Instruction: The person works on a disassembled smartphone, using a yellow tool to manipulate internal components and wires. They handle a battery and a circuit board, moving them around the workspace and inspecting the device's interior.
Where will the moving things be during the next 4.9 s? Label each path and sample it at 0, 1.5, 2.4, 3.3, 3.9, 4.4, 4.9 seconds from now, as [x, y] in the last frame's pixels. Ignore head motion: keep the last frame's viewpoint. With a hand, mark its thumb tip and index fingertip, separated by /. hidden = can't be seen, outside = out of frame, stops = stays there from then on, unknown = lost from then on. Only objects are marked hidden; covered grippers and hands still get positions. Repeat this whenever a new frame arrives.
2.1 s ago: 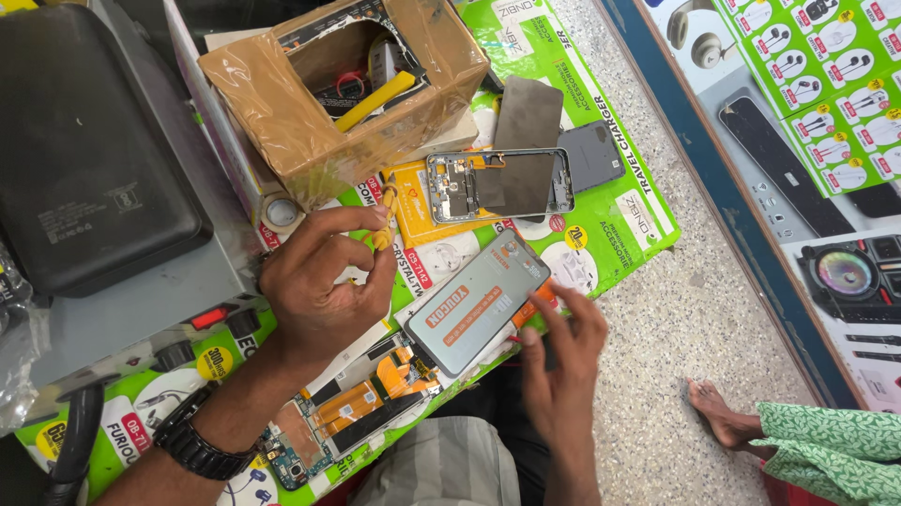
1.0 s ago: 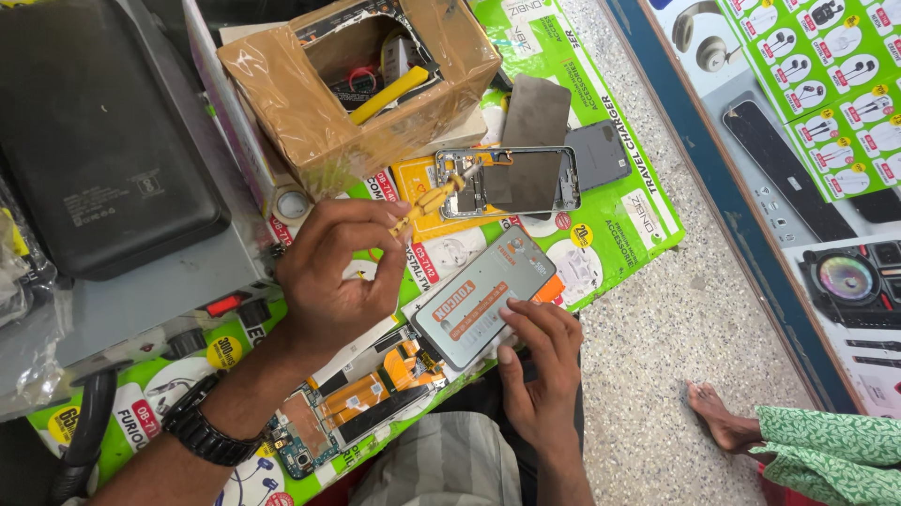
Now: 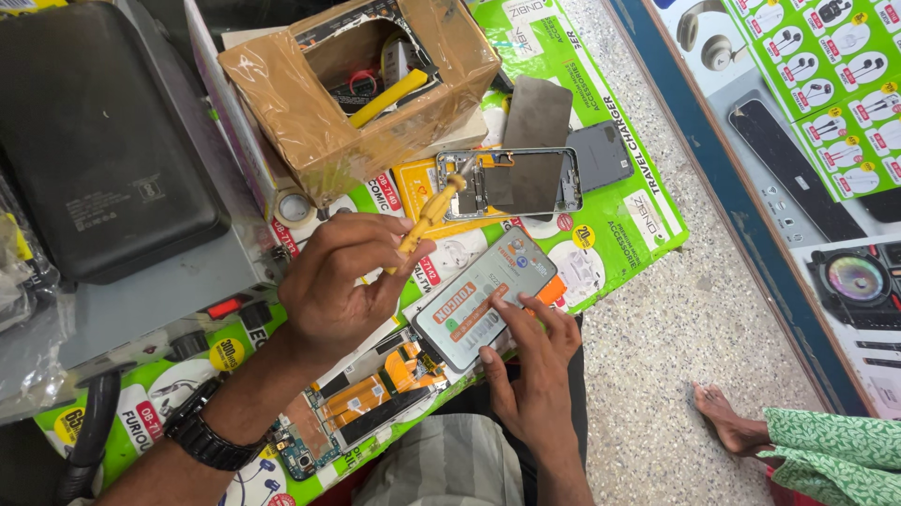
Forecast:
yellow screwdriver: [432, 214] [429, 209] [417, 214] [411, 216] [415, 216] [401, 216] [387, 216]
left hand: [429, 254]/[393, 254] [418, 243]/[390, 248] [417, 240]/[385, 234] [417, 239]/[389, 234] [419, 241]/[392, 239] [410, 238]/[401, 225] [427, 281]/[435, 270]
right hand: [482, 348]/[492, 310] [479, 350]/[488, 313] [479, 351]/[482, 320] [451, 373]/[447, 345] [498, 341]/[494, 316] [519, 333]/[518, 310] [447, 361]/[440, 338]

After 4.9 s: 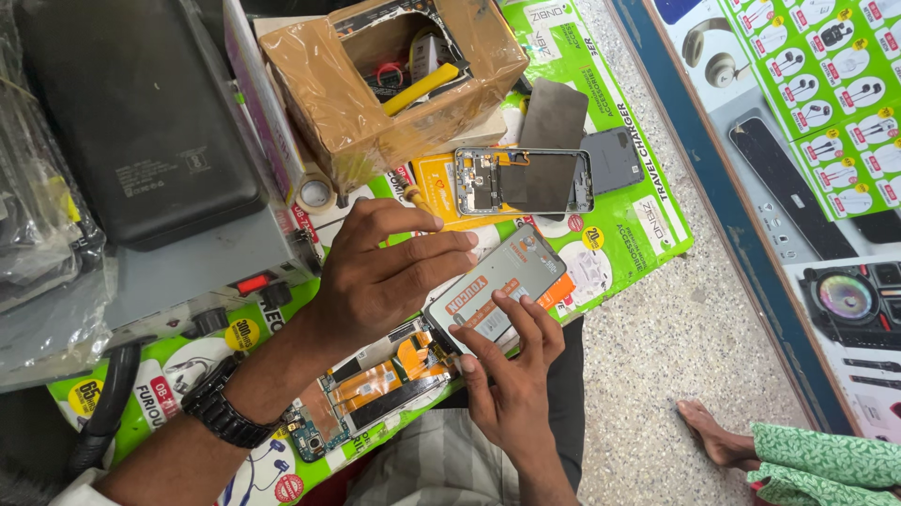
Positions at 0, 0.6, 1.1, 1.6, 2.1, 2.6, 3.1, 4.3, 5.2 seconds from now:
yellow screwdriver: [420, 204] [457, 195] [481, 212] [474, 204] [449, 189] [436, 186] hidden [484, 207] [500, 138]
left hand: [454, 270]/[465, 259] [455, 280]/[459, 273] [450, 280]/[448, 275] [451, 275]/[437, 277] [436, 256]/[443, 259] [436, 261]/[449, 259] [460, 264]/[449, 255] [483, 284]/[462, 276] [358, 493]/[301, 461]
right hand: [462, 353]/[457, 330] [482, 356]/[469, 344] [497, 352]/[486, 336] [506, 338]/[502, 319] [530, 336]/[527, 319] [484, 347]/[488, 323] [489, 338]/[489, 311] [529, 225]/[518, 205] [495, 204]/[490, 176]

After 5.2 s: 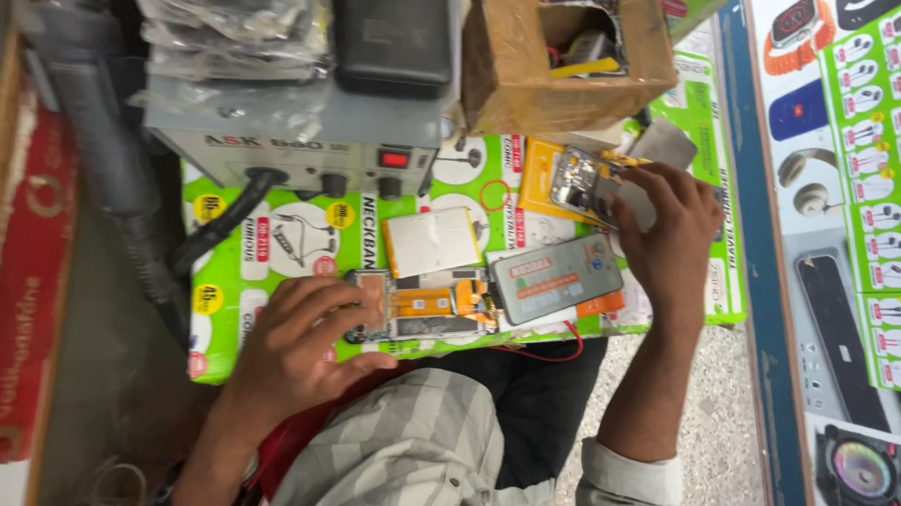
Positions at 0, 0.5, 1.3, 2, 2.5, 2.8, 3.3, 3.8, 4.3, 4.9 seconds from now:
yellow screwdriver: [626, 160] [651, 166] stops
thin red wire: [570, 349] [570, 349] [570, 349] [570, 349] [570, 349] [570, 349] [570, 349] [570, 349] [591, 338] [594, 322]
left hand: [408, 363]/[382, 310] [383, 356]/[345, 305] [384, 355]/[351, 306] [397, 347]/[349, 320] [400, 344]/[359, 317] [400, 347]/[356, 320] [396, 347]/[352, 321] [396, 339]/[357, 302] [391, 334]/[359, 298] [389, 337]/[385, 257]
right hand: [613, 201]/[624, 173] [400, 290]/[376, 276] [394, 286]/[375, 275] [554, 327]/[553, 255] [425, 303]/[413, 291] [413, 299]/[402, 288] [423, 291]/[413, 283] [605, 316]/[610, 294] [587, 342]/[601, 335] [606, 327]/[612, 316]

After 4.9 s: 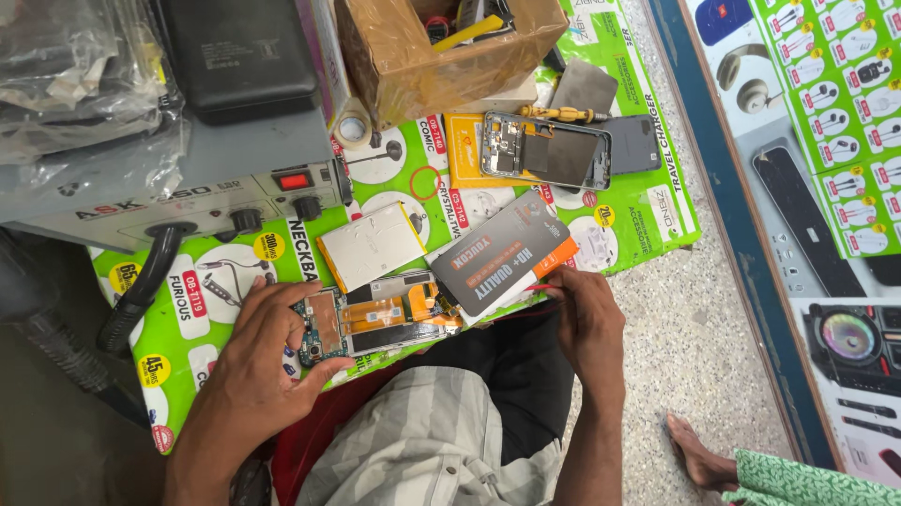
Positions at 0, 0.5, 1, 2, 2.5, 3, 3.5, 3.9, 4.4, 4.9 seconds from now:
replacement phone screen with printed film: [500, 253] [500, 253] [500, 253] [500, 253] [500, 253] [500, 253] [500, 253] [500, 253] [500, 253] [508, 279]
opened phone body with circuit board: [377, 316] [378, 320] [367, 331] [348, 327] [359, 335] [354, 333] [355, 344] [356, 348] [354, 359] [409, 347]
left hand: [345, 364]/[314, 288] [345, 366]/[315, 290] [340, 369]/[309, 300] [353, 366]/[305, 339] [348, 369]/[308, 329] [351, 370]/[300, 343] [349, 372]/[302, 345] [349, 375]/[302, 349] [346, 376]/[293, 358] [392, 355]/[349, 347]
right hand: [558, 287]/[559, 274] [554, 285]/[559, 276] [577, 294]/[582, 284] [372, 330]/[341, 312] [350, 327]/[338, 311] [350, 342]/[341, 332] [353, 343]/[349, 337] [346, 344]/[352, 338] [336, 345]/[331, 338] [550, 294]/[497, 223]

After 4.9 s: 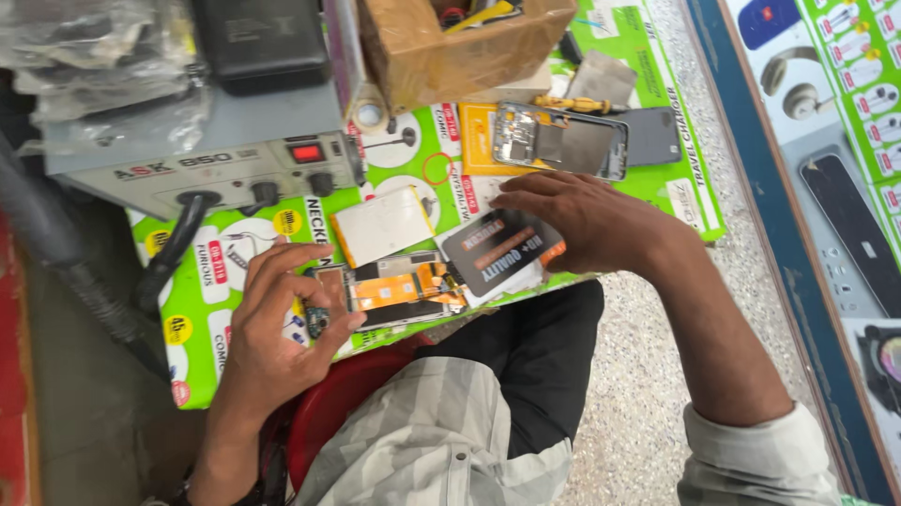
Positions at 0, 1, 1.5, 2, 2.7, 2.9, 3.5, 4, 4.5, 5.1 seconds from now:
replacement phone screen with printed film: [500, 249] [506, 240] [450, 243] [445, 262] [395, 254] [327, 214] [545, 275] [586, 347] [583, 407] [575, 402]
opened phone body with circuit board: [386, 292] [417, 287] stops
white and orange card: [532, 271] [532, 271] [542, 213] [562, 218] stops
left hand: [381, 313]/[339, 300] [478, 308]/[469, 210] [451, 321]/[446, 222] [456, 322]/[446, 227] [453, 306]/[414, 193] [420, 272]/[334, 166] [590, 345]/[548, 251] [648, 406]/[621, 311] [619, 418]/[620, 349] [598, 411]/[603, 337]
right hand: [547, 271]/[495, 198] [616, 289]/[611, 196] [520, 267]/[522, 203] [463, 279]/[458, 258] [520, 253]/[525, 227] [579, 285]/[587, 279] [522, 357]/[570, 315] [595, 383]/[659, 363] [639, 365]/[625, 333] [602, 351]/[611, 323]

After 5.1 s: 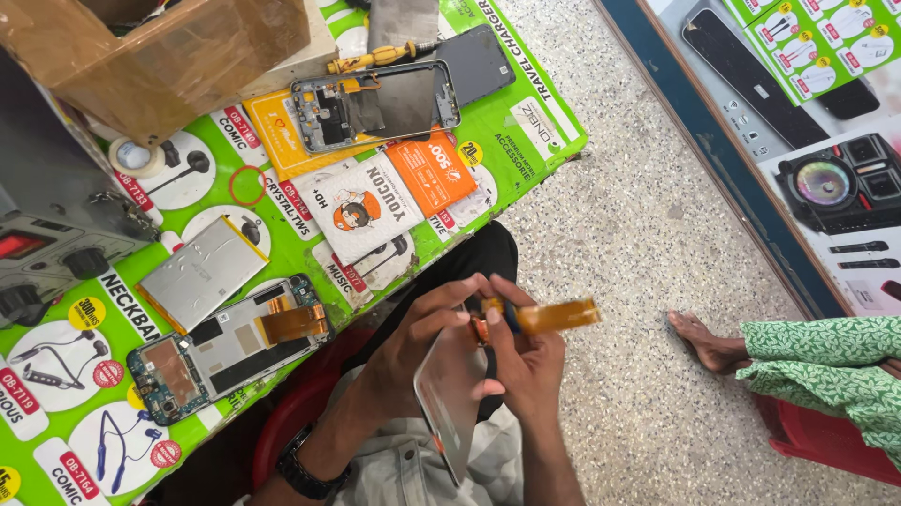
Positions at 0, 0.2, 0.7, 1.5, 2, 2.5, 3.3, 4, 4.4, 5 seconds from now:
replacement phone screen with printed film: [450, 398] [461, 364] [505, 327] [624, 376] [502, 376] [405, 331] hidden hidden hidden hidden
opened phone body with circuit board: [228, 349] [228, 349] [228, 349] [228, 349] [228, 349] [228, 349] [151, 375] [148, 406] [158, 385] [188, 327]
silver phone battery with yellow edges: [204, 274] [204, 274] [204, 274] [204, 274] [204, 274] [204, 274] [204, 274] [189, 306] [272, 226] [246, 214]
white and orange card: [390, 194] [390, 194] [390, 194] [493, 369] [455, 407] [372, 350] hidden hidden hidden hidden
left hand: [495, 385]/[461, 315] [485, 380]/[451, 287] [460, 346]/[443, 256] [476, 386]/[487, 380] [438, 404]/[441, 394] [303, 425]/[294, 386] [206, 435]/[133, 357] [205, 445]/[145, 370] [196, 442]/[143, 370] [196, 402]/[111, 305]
right hand: [494, 312]/[499, 278] [475, 357]/[469, 282] [470, 318]/[468, 278] [607, 385]/[593, 357] [508, 406]/[481, 327] [403, 305]/[397, 276] [366, 394]/[341, 339] [232, 336]/[142, 310] [259, 209]/[235, 175] [316, 298]/[307, 203]

